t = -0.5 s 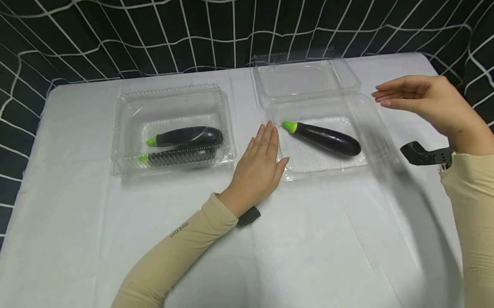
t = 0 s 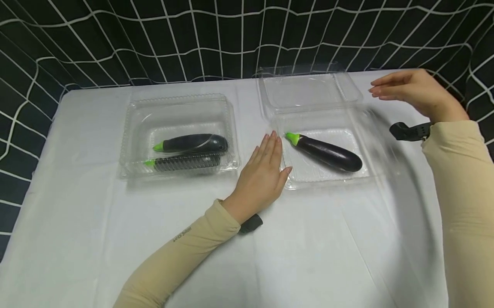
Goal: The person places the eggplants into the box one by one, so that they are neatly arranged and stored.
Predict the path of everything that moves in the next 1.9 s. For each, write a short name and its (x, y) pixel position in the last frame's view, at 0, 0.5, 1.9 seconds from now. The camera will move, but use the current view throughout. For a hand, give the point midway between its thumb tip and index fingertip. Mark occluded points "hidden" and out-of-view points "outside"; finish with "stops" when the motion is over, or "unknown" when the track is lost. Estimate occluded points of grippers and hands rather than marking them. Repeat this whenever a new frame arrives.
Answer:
right hand: (377, 95) (370, 94) (365, 99)

